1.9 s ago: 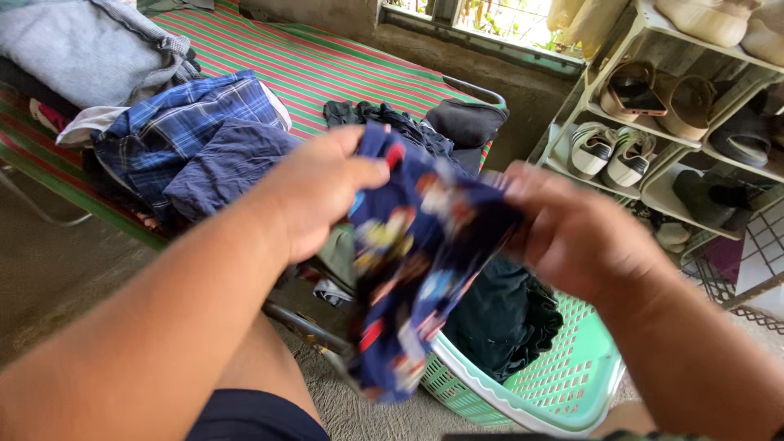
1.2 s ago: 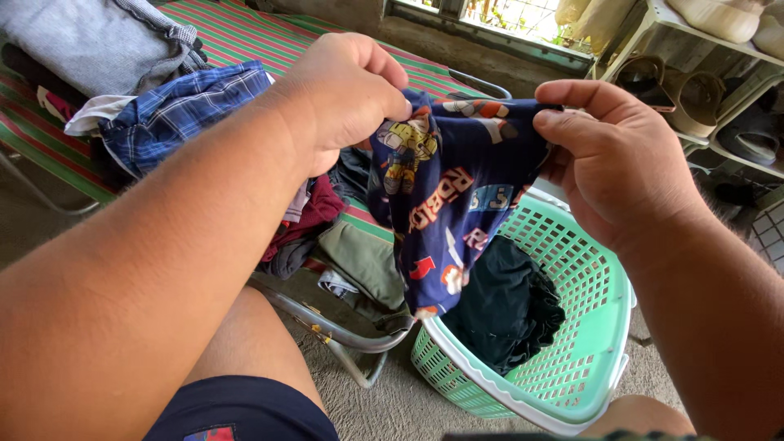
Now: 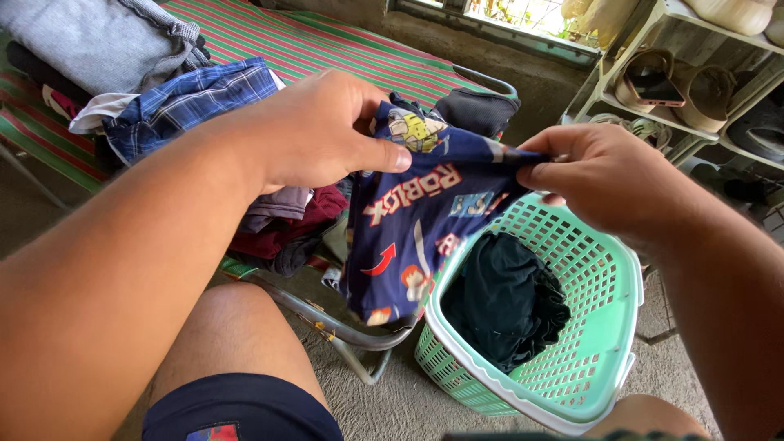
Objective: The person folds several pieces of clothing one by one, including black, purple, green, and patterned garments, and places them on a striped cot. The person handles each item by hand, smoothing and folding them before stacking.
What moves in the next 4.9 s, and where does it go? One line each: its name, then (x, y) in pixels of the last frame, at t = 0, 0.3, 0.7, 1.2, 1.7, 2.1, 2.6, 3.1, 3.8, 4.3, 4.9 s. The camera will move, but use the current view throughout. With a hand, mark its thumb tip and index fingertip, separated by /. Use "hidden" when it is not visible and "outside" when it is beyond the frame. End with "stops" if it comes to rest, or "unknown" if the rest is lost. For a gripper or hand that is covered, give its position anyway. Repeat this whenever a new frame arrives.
navy Roblox-print shorts: (419, 208) (446, 135) (393, 264) (388, 266) (400, 194) (412, 231) (398, 249) (400, 275) (398, 276) (435, 270) (382, 252)
left hand: (409, 163)/(410, 147) (410, 84)/(394, 64) (354, 313)/(359, 290) (355, 309)/(352, 284) (368, 166)/(358, 150) (376, 157)/(374, 137) (357, 268)/(363, 242) (383, 296)/(377, 247) (374, 267)/(363, 242) (433, 257)/(425, 229) (373, 207)/(351, 165)
right hand: (521, 176)/(507, 173) (553, 92)/(544, 73) (467, 324)/(457, 307) (462, 304)/(456, 302) (518, 188)/(509, 181) (492, 164)/(491, 164) (448, 278)/(442, 258) (413, 320)/(418, 270) (412, 324)/(417, 273) (449, 292)/(465, 245) (408, 260)/(402, 275)

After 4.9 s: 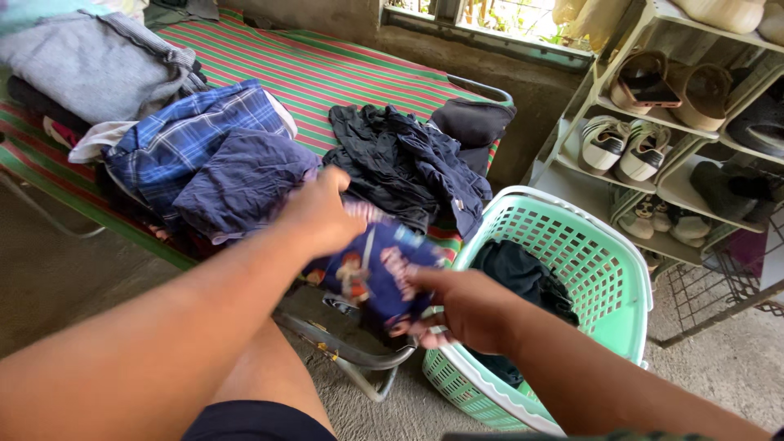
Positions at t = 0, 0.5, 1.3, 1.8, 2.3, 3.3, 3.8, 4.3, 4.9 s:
navy Roblox-print shorts: (377, 272) (384, 272) (384, 292) stops
plain dark navy garment: (441, 169) (441, 169) (441, 169) (464, 228) (552, 151) (467, 152) (474, 179) (465, 306) (445, 238)
left hand: (371, 221)/(348, 179) (388, 310)/(379, 257) (394, 310)/(380, 256) (443, 308)/(401, 248) (449, 203)/(438, 191) outside outside (503, 265)/(477, 237) (422, 152)/(422, 155)
right hand: (408, 274)/(403, 288) (404, 321)/(409, 300) (441, 238)/(459, 222) (486, 215)/(481, 198) (743, 83)/(735, 23) (601, 228)/(584, 213) (605, 211)/(584, 216) (495, 221)/(481, 239) (482, 247)/(484, 273)

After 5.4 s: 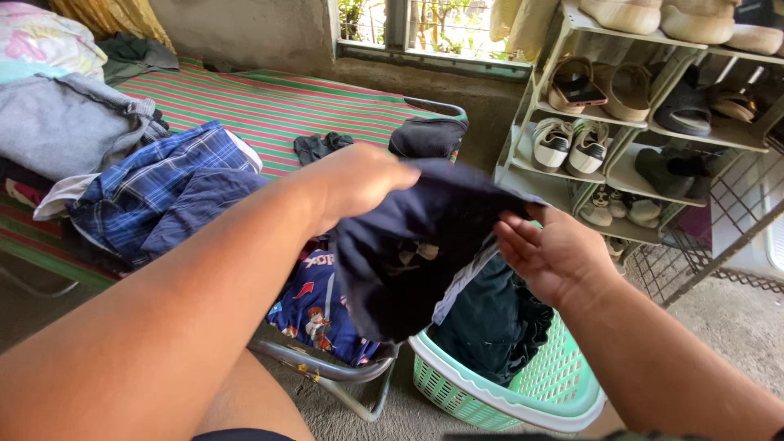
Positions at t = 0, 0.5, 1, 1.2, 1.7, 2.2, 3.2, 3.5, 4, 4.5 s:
plain dark navy garment: (410, 239) (422, 305) (431, 278) (547, 270) (470, 275) (414, 224) (438, 163) (406, 206) (416, 228) (405, 243)
left hand: (415, 173)/(403, 183) (512, 195)/(499, 208) (511, 174)/(502, 182) (582, 187)/(574, 204) (517, 232)/(519, 183) (385, 144)/(372, 150) (355, 235)/(361, 242) (358, 157)/(357, 144) (377, 215)/(366, 192) (430, 160)/(432, 174)
right hand: (535, 208)/(525, 211) (420, 176)/(403, 175) (426, 130)/(412, 130) (425, 146)/(406, 146) (432, 180)/(408, 182) (441, 195)/(410, 192) (584, 44)/(547, 51) (500, 177)/(498, 172) (459, 180)/(453, 183) (437, 200)/(422, 192)

